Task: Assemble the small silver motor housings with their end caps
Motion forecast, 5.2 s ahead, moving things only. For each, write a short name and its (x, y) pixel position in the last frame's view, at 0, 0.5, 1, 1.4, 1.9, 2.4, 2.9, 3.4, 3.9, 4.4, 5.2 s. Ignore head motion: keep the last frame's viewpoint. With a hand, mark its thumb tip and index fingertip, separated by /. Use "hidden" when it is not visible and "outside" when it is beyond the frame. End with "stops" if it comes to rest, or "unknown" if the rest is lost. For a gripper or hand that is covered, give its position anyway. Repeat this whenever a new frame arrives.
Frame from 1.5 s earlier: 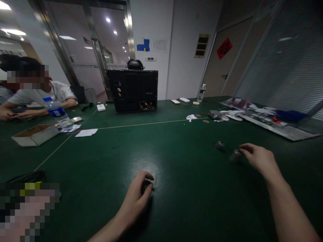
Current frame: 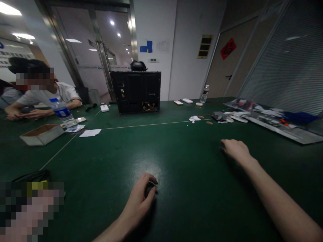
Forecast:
small gray motor with end cap: (222, 147) (166, 179) (156, 189) (158, 186) (159, 186) (161, 188) (160, 188) (160, 186) (160, 183) (158, 184) (159, 186)
left hand: (154, 188)/(158, 186) (151, 183)/(154, 178) (149, 183)/(153, 177) (160, 198)/(161, 182) (158, 189)/(159, 183) (158, 191)/(157, 180) (160, 197)/(158, 178) (160, 195)/(158, 176) (160, 192)/(158, 175) (159, 193)/(156, 176) (158, 195)/(155, 175)
right hand: (224, 148)/(222, 146) (169, 182)/(164, 169) (160, 196)/(159, 186) (162, 190)/(162, 176) (162, 203)/(156, 177) (164, 200)/(157, 177) (163, 201)/(157, 177) (165, 198)/(156, 173) (164, 196)/(156, 174) (162, 196)/(156, 174) (165, 197)/(155, 174)

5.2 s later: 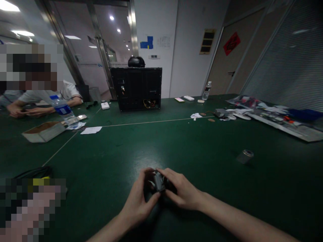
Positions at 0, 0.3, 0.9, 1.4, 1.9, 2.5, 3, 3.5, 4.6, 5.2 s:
left hand: (158, 192)/(155, 172) (158, 193)/(155, 174) (159, 194)/(157, 174) (160, 192)/(158, 175) (161, 194)/(162, 177) (161, 193)/(160, 175) (161, 192)/(158, 175) (160, 192)/(158, 173) (160, 194)/(158, 177) (160, 193)/(158, 172)

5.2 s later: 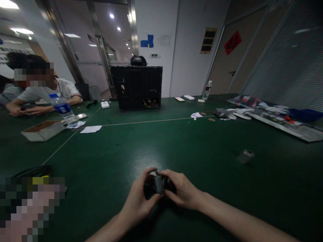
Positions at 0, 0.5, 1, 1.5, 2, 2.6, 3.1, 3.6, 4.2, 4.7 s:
left hand: (160, 193)/(158, 172) (159, 191)/(158, 172) (161, 192)/(160, 174) (159, 190)/(159, 173) (158, 190)/(158, 172) (158, 191)/(159, 172) (160, 193)/(160, 174) (162, 190)/(165, 182) (160, 190)/(159, 171) (156, 181)/(156, 179)
right hand: (167, 192)/(158, 176) (165, 188)/(159, 175) (164, 191)/(159, 177) (163, 193)/(159, 173) (163, 193)/(158, 173) (163, 194)/(157, 174) (162, 195)/(158, 175) (163, 182)/(161, 181) (163, 184)/(157, 173) (162, 195)/(157, 175)

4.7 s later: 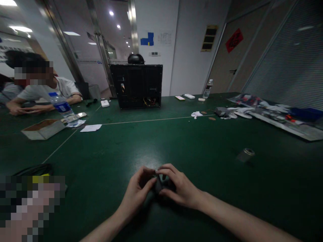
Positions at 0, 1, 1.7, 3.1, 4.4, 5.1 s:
small gray motor with end cap: (157, 184) (156, 183) (157, 182) (157, 181) (225, 142) (224, 146)
left hand: (156, 180)/(156, 178) (155, 178)/(150, 174) (158, 187)/(158, 175) (158, 192)/(157, 173) (159, 192)/(158, 171) (158, 192)/(159, 175)
right hand: (162, 194)/(157, 174) (162, 191)/(155, 172) (165, 185)/(158, 177) (164, 187)/(157, 175) (221, 144)/(225, 144) (187, 156)/(186, 148)

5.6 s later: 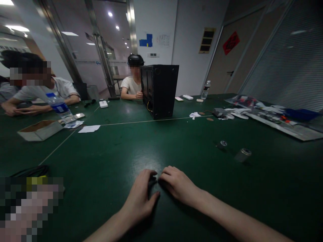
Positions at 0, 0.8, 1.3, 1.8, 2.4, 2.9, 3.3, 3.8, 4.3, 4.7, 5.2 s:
tiny shiny metal part: (161, 182) (160, 183) (159, 188) (160, 185) (162, 184) (186, 143) (229, 140) (225, 141) (223, 141) (222, 141) hidden
right hand: (163, 183)/(158, 183) (163, 181)/(160, 181) (163, 190)/(159, 183) (163, 183)/(160, 182) (165, 186)/(162, 182) (187, 145)/(186, 142) (232, 142)/(228, 141) (229, 143)/(225, 142) (227, 142)/(223, 141) (226, 143)/(222, 141) (233, 151)/(239, 148)

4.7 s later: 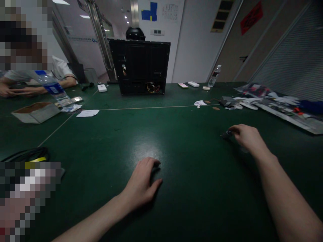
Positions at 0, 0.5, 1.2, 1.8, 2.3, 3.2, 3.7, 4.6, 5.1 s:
silver cylindrical motor housing: (244, 150) (244, 150) (247, 145) (218, 127) (168, 174) (166, 173) (168, 175) (163, 173) (164, 173)
left hand: (160, 180)/(162, 167) (160, 181)/(162, 167) (160, 180)/(162, 166) (160, 181)/(161, 167) (161, 183)/(160, 164) (165, 188)/(162, 163) (167, 192)/(165, 165) (162, 179)/(162, 168) (165, 187)/(161, 163)
right hand: (234, 132)/(229, 130) (239, 141)/(246, 138) (246, 145)/(251, 144) (212, 127)/(220, 125) (168, 182)/(166, 170) (166, 169)/(160, 162) (166, 166)/(160, 170) (167, 187)/(161, 176) (170, 191)/(159, 166)

